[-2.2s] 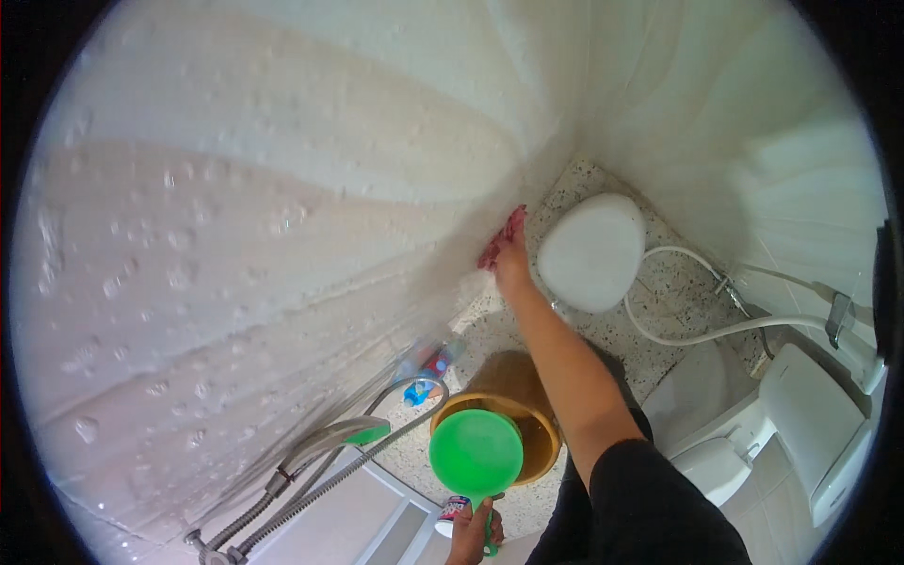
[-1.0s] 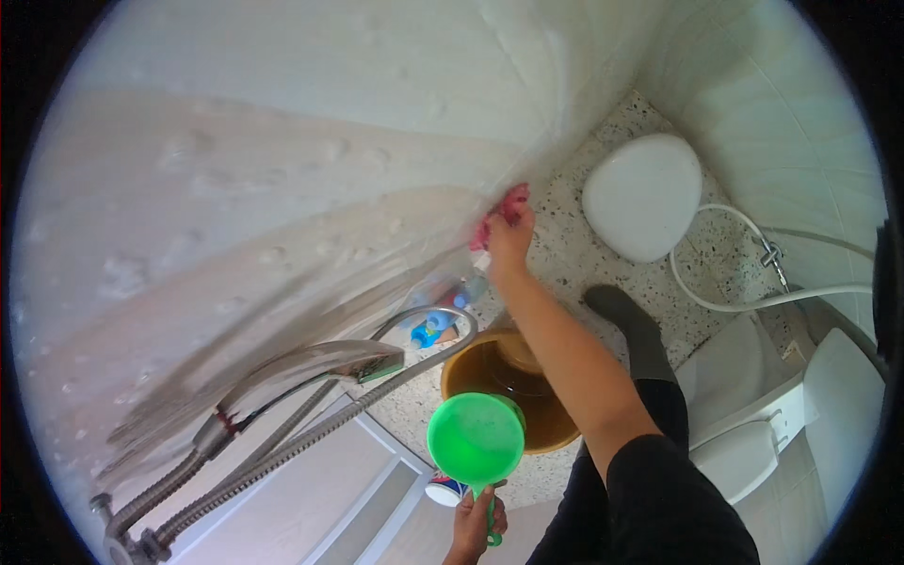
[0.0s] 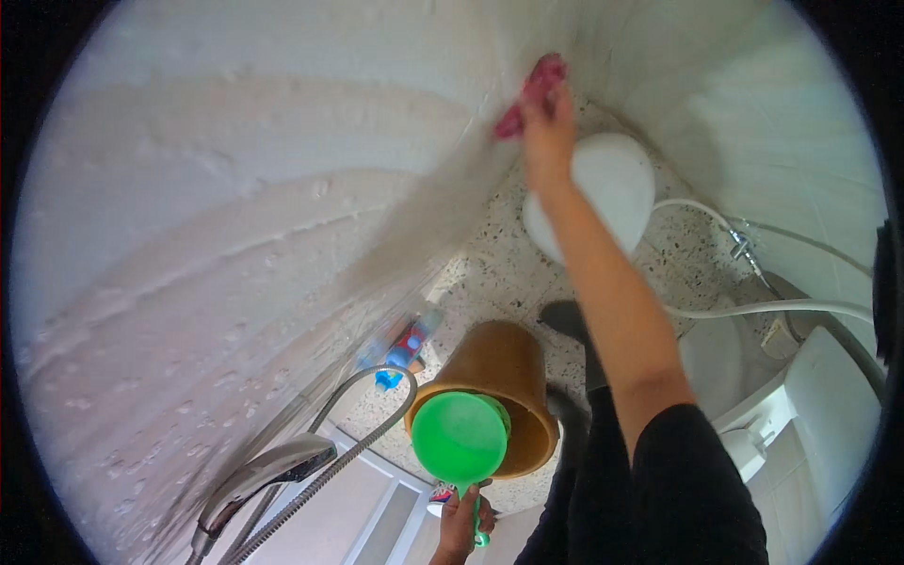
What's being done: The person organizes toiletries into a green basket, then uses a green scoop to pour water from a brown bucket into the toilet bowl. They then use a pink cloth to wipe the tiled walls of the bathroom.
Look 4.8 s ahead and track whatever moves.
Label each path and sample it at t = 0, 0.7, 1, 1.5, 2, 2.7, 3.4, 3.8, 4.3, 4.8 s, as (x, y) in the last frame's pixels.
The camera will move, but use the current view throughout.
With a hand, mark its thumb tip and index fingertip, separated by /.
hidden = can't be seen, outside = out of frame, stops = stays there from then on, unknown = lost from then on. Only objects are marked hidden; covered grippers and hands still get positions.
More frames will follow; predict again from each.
green plastic scoop: (459, 438) (442, 488) (432, 521) outside outside outside outside outside (317, 564) (317, 554)
pink cloth: (533, 95) (318, 364) (198, 468) outside outside hidden hidden outside outside (245, 499)
left hand: (474, 487)/(489, 484) (464, 536)/(481, 529) (455, 564)/(474, 554) outside outside outside outside outside outside outside
right hand: (527, 102)/(538, 86) (310, 384)/(318, 359) (204, 483)/(193, 448) outside outside unknown

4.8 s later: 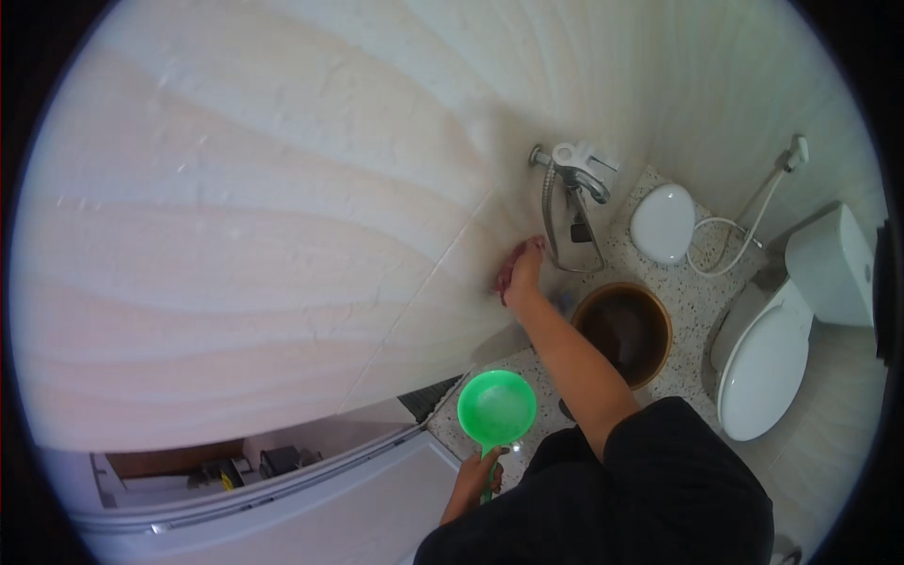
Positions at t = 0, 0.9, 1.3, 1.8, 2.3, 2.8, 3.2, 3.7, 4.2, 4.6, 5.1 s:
green plastic scoop: (496, 408) (474, 403) (478, 394) (480, 393) (480, 390) (477, 397) (474, 408) (469, 419) (469, 425) (477, 424) (481, 415)
pink cloth: (511, 267) (544, 206) (546, 282) (566, 269) (557, 288) (549, 261) (525, 294) (512, 315) (494, 346) (533, 305) (517, 330)
left hand: (500, 448)/(507, 453) (463, 435)/(467, 442) (469, 422)/(472, 429) (472, 419)/(475, 427) (472, 417)/(476, 424) (470, 425)/(473, 432) (470, 433)/(473, 441) (466, 444)/(467, 453) (466, 448)/(467, 454) (470, 447)/(472, 454) (475, 438)/(476, 445)
right hand: (519, 238)/(517, 229) (535, 226)/(547, 208) (542, 279)/(552, 275) (557, 270)/(565, 266) (548, 287)/(554, 285) (528, 273)/(545, 261) (499, 308)/(515, 295) (483, 325)/(502, 315) (484, 345)/(489, 343) (524, 306)/(529, 303) (523, 315)/(522, 319)

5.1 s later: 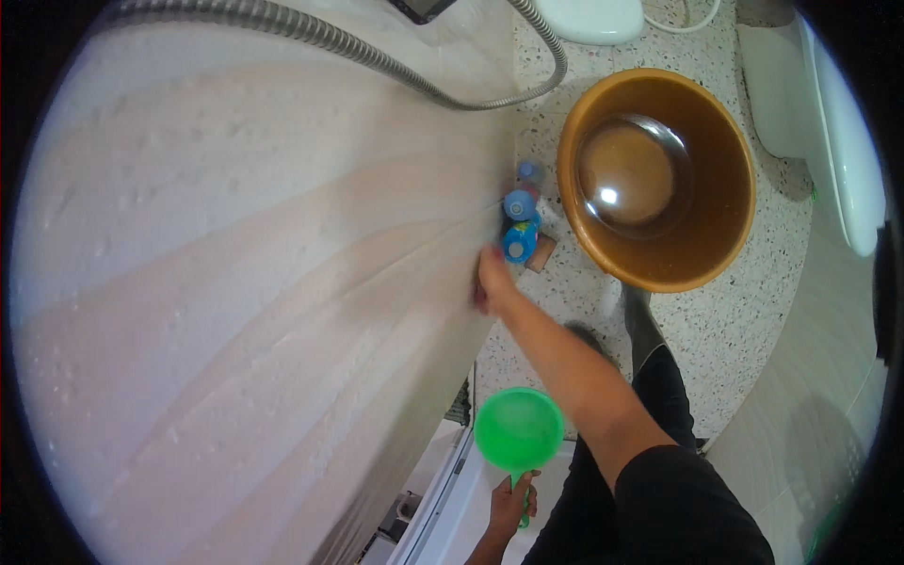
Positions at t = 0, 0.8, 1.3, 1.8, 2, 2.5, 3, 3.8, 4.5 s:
green plastic scoop: (518, 431) (526, 427) (523, 434) (517, 472) (505, 509) (467, 553) outside hidden hidden
pink cloth: (487, 268) (494, 286) (416, 349) (218, 553) hidden outside (768, 410) hidden hidden
left hand: (529, 474)/(539, 475) (536, 470)/(546, 472) (534, 482)/(545, 481) (523, 532)/(535, 521) (508, 557)/(525, 543) outside/(497, 564) outside unknown
right hand: (481, 243)/(485, 246) (486, 272)/(483, 271) (407, 379)/(421, 312) (236, 555)/(173, 523) unknown

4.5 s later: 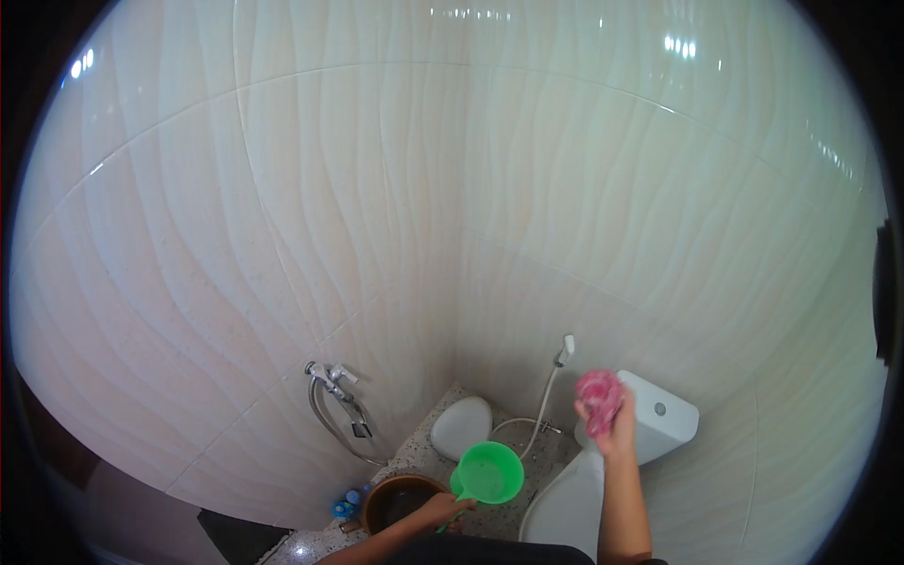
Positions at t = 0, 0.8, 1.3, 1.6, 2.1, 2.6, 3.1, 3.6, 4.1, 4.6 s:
green plastic scoop: (489, 473) (429, 432) (450, 395) (438, 406) (444, 395) (459, 373) (470, 356) (458, 354) (459, 350) (468, 341)
pink cloth: (600, 398) (608, 136) (496, 129) (483, 68) (479, 229) (531, 170) (686, 144) (494, 75) (671, 114) (587, 127)
left hand: (476, 502)/(474, 512) (437, 465)/(435, 470) (460, 424)/(468, 433) (454, 429)/(462, 439) (458, 419)/(467, 428) (468, 397)/(475, 407) (471, 379)/(476, 391) (459, 378)/(464, 389) (459, 371)/(463, 384) (464, 365)/(468, 379)
right hand: (622, 384)/(600, 378) (607, 151)/(607, 136) (502, 134)/(495, 126) (486, 83)/(482, 74) (485, 231)/(480, 226) (544, 181)/(534, 171) (673, 154)/(683, 135) (496, 93)/(489, 80) (662, 126)/(665, 105) (578, 147)/(575, 124)

